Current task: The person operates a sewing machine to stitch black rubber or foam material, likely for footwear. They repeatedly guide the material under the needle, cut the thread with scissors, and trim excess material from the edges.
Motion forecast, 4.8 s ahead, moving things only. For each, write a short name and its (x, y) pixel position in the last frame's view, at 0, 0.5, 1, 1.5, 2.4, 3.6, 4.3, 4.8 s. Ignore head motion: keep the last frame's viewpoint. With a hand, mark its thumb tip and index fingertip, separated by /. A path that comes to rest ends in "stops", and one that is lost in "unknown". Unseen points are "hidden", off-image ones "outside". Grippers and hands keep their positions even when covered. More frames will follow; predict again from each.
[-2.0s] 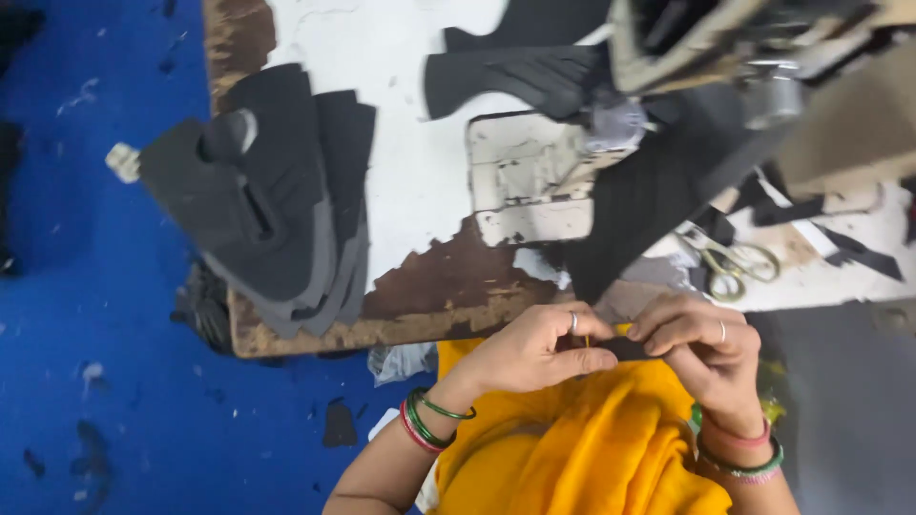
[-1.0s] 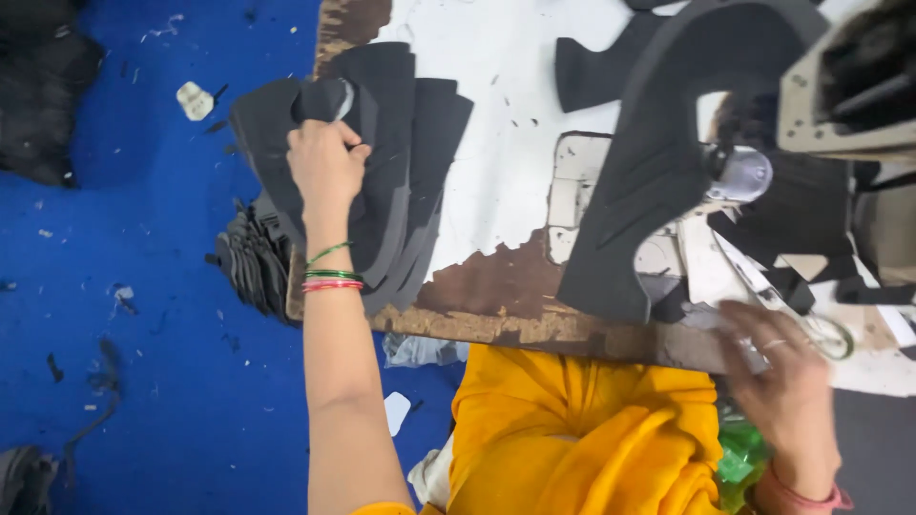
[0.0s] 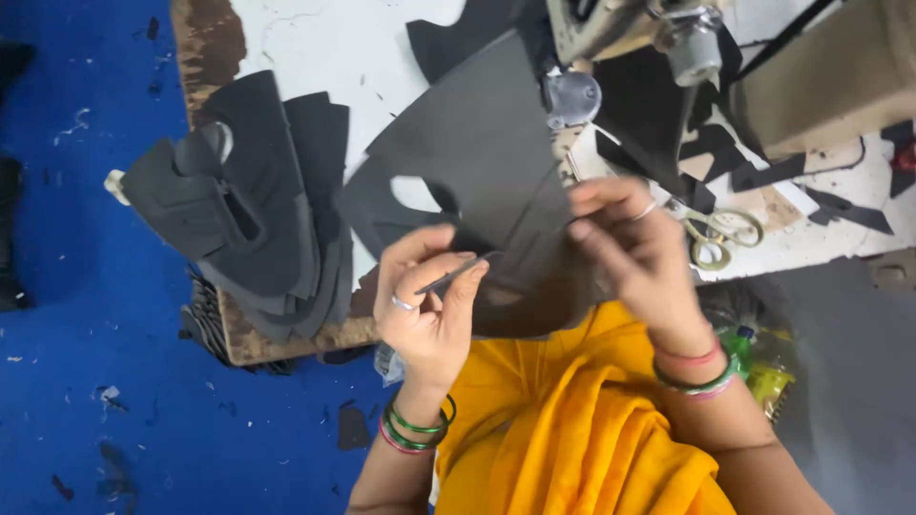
black foam shoe upper: (479, 193) (589, 213) (580, 221) (460, 301) (547, 332) (577, 333) (582, 341) (578, 333)
narrow black strip: (451, 275) (513, 239) (533, 206) (529, 262) (595, 321) (593, 311) (589, 313) (591, 301)
left hand: (461, 260)/(439, 257) (523, 279)/(515, 267) (516, 275)/(502, 257) (484, 308)/(470, 286) (578, 347)/(583, 314) (566, 331)/(564, 310) (559, 328)/(559, 309) (559, 316)/(566, 286)
right hand: (571, 243)/(563, 200) (645, 227)/(635, 195) (561, 249)/(549, 196) (637, 233)/(679, 182) (610, 337)/(609, 305) (627, 337)/(596, 298) (625, 332)/(583, 300) (625, 318)/(585, 285)

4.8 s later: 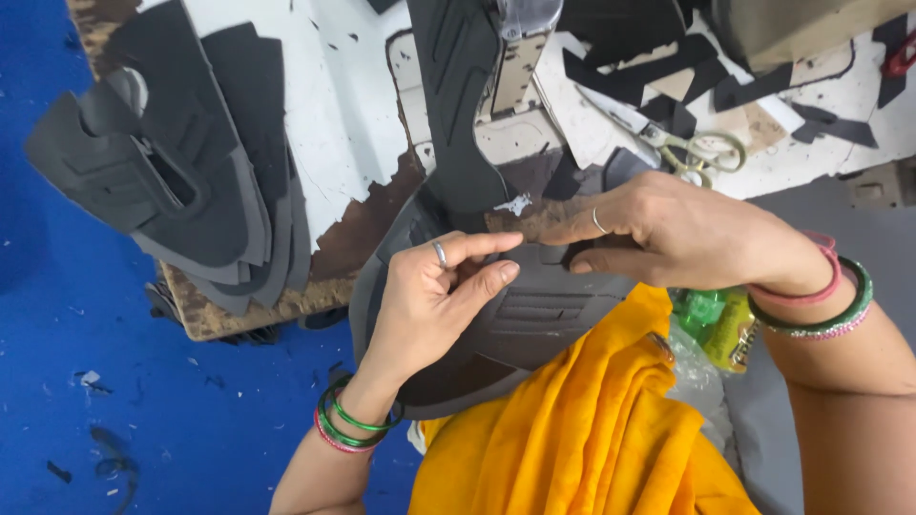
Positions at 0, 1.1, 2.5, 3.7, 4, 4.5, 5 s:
black foam shoe upper: (508, 308) (477, 157) (479, 67) (448, 32) (458, 16) (454, 5) (441, 1)
narrow black strip: (544, 255) (520, 78) hidden hidden hidden hidden hidden
left hand: (510, 274)/(516, 240) (494, 92)/(498, 67) (462, 12)/outside (506, 61)/(460, 6) (500, 57)/outside (490, 50)/outside (503, 85)/outside
right hand: (581, 271)/(536, 237) (599, 102)/(530, 79) (555, 66)/(556, 22) (542, 98)/(547, 36) (531, 96)/(550, 28) (547, 121)/(527, 91) (531, 136)/(529, 100)

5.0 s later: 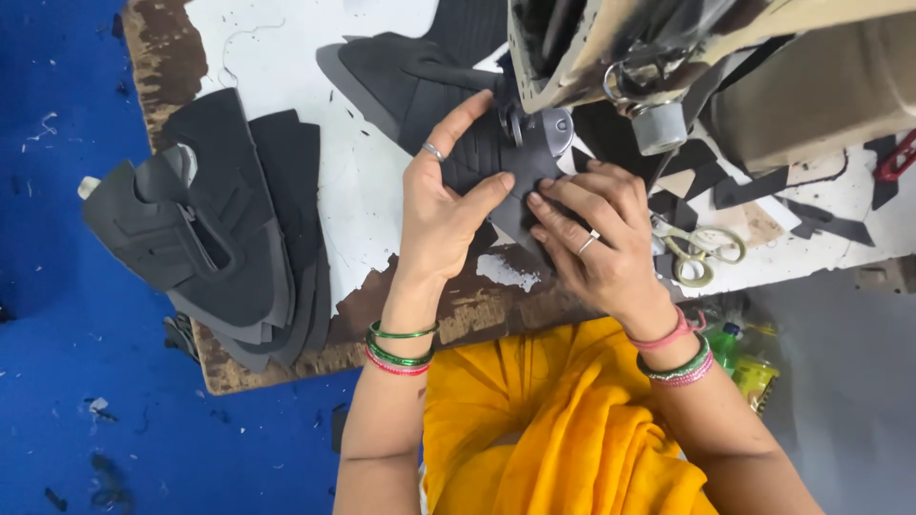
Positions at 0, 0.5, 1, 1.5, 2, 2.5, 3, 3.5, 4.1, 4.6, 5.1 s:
black foam shoe upper: (469, 26) (469, 26) (469, 26) (469, 26) (469, 26) (324, 105) (418, 196) (463, 57) stops
black foam shoe upper: (458, 129) (472, 102) (479, 73) (486, 265) (486, 265) (486, 265) (486, 265) (486, 265) (511, 237) (531, 224) (533, 198)
brass-handled scissors: (673, 236) (673, 236) (673, 236) (666, 233) (654, 241) (675, 359) (526, 306) (651, 232) (692, 259) stops
left hand: (509, 181)/(490, 100) (506, 149)/(484, 63) (497, 128)/(483, 34) (602, 442)/(628, 411) (413, 274)/(417, 266) (338, 202)/(311, 210) (346, 247)/(336, 260) (357, 65)/(258, 12) (495, 194)/(484, 158) (488, 204)/(473, 169) (496, 211)/(490, 166)
right hand: (533, 224)/(531, 199) (533, 212)/(533, 171) (533, 186)/(538, 145) (704, 278)/(694, 241) (680, 276)/(679, 258) (766, 432)/(649, 383) (588, 350)/(552, 363) (624, 269)/(642, 270) (540, 275)/(541, 213) (575, 249)/(556, 189) (544, 274)/(539, 216)

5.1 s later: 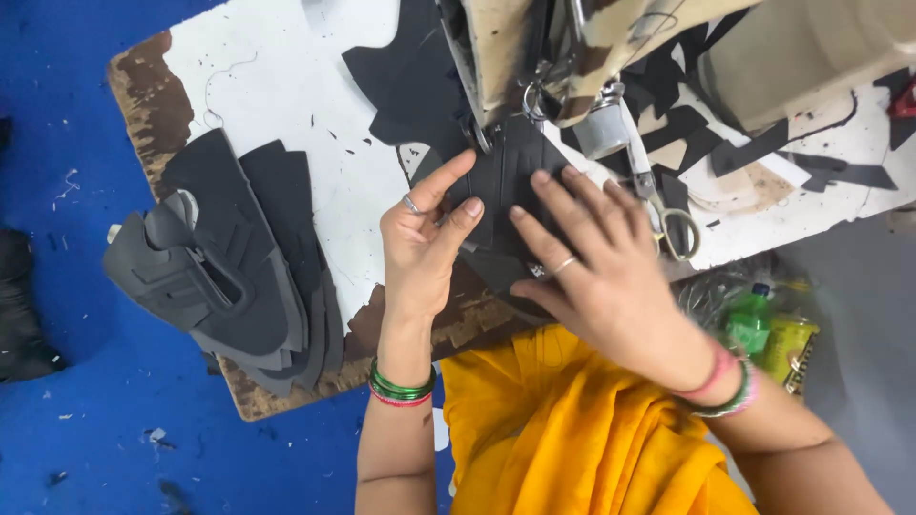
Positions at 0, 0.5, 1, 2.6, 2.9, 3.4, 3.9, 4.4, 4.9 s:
black foam shoe upper: (508, 186) (516, 175) (519, 174) (593, 184) (601, 188) (467, 92) stops
narrow black strip: hidden hidden hidden hidden hidden hidden (698, 124) (551, 245) (180, 220)
left hand: (482, 202)/(469, 157) (495, 223)/(476, 161) (501, 208)/(471, 147) (473, 143)/(442, 51) (465, 161)/(417, 95) (634, 242)/(645, 209) (614, 282)/(629, 268) (573, 299)/(590, 262) (222, 240)/(211, 251)
right hand: (537, 260)/(521, 202) (560, 238)/(527, 201) (569, 214)/(529, 178) outside/(888, 85) outside (721, 142)/(738, 109) (706, 132)/(719, 102) (591, 287)/(578, 284) (526, 327)/(509, 310)

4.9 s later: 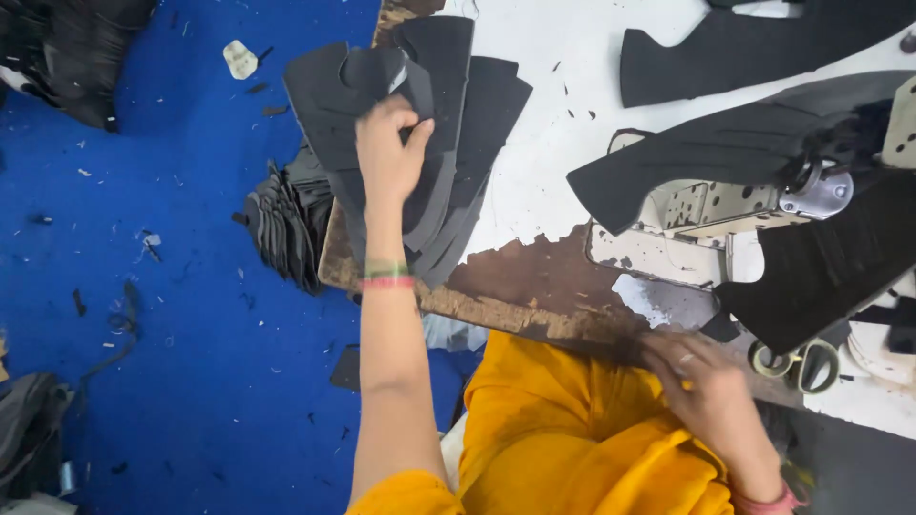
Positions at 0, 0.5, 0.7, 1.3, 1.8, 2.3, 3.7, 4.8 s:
black foam shoe upper: (389, 129) (395, 122) (427, 74) (745, 272) (735, 275) (730, 270) (642, 407) (630, 408)
narrow black strip: (415, 89) (431, 71) (419, 34) (596, 381) (719, 267) (723, 242) (702, 390) (695, 386)
left hand: (431, 127)/(416, 130) (426, 101)/(413, 92) (430, 63)/(404, 65) (654, 337)/(632, 314) (670, 299)/(662, 287) (660, 291)/(641, 276) (679, 407)/(691, 383) (669, 406)/(685, 377)
right hand: (652, 364)/(648, 340) (653, 342)/(646, 318) (651, 331)/(647, 308) (776, 329)/(810, 285) (757, 316)/(776, 273) (730, 281)/(754, 236) (721, 409)/(724, 379) (704, 399)/(708, 381)

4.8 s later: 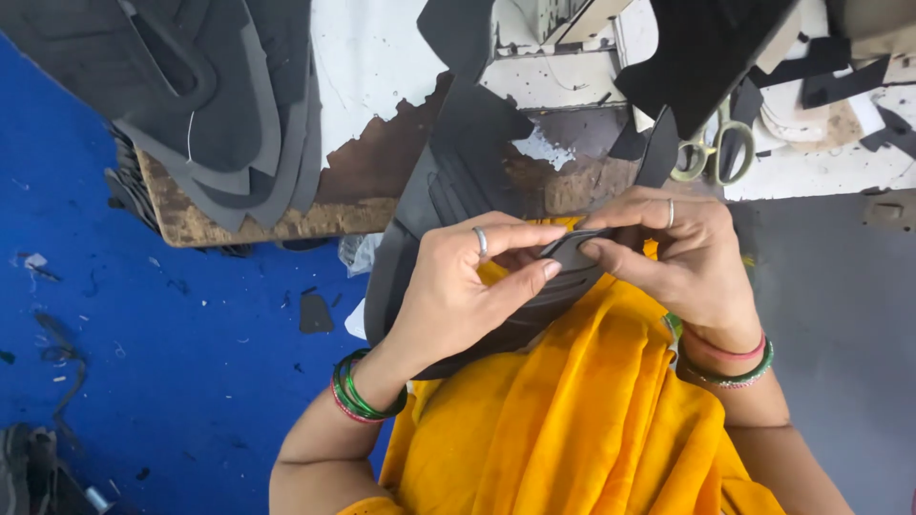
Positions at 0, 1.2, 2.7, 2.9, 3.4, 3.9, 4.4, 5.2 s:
black foam shoe upper: (515, 286) (533, 267) (576, 60) (574, 60) (570, 55) (551, 4) outside outside
narrow black strip: (575, 239) (580, 218) outside outside outside hidden hidden hidden
left hand: (549, 271)/(559, 233) (531, 234)/(538, 202) outside outside outside outside outside outside
right hand: (590, 249)/(590, 228) (618, 241)/(573, 204) outside outside outside outside (604, 47)/outside (642, 36)/outside

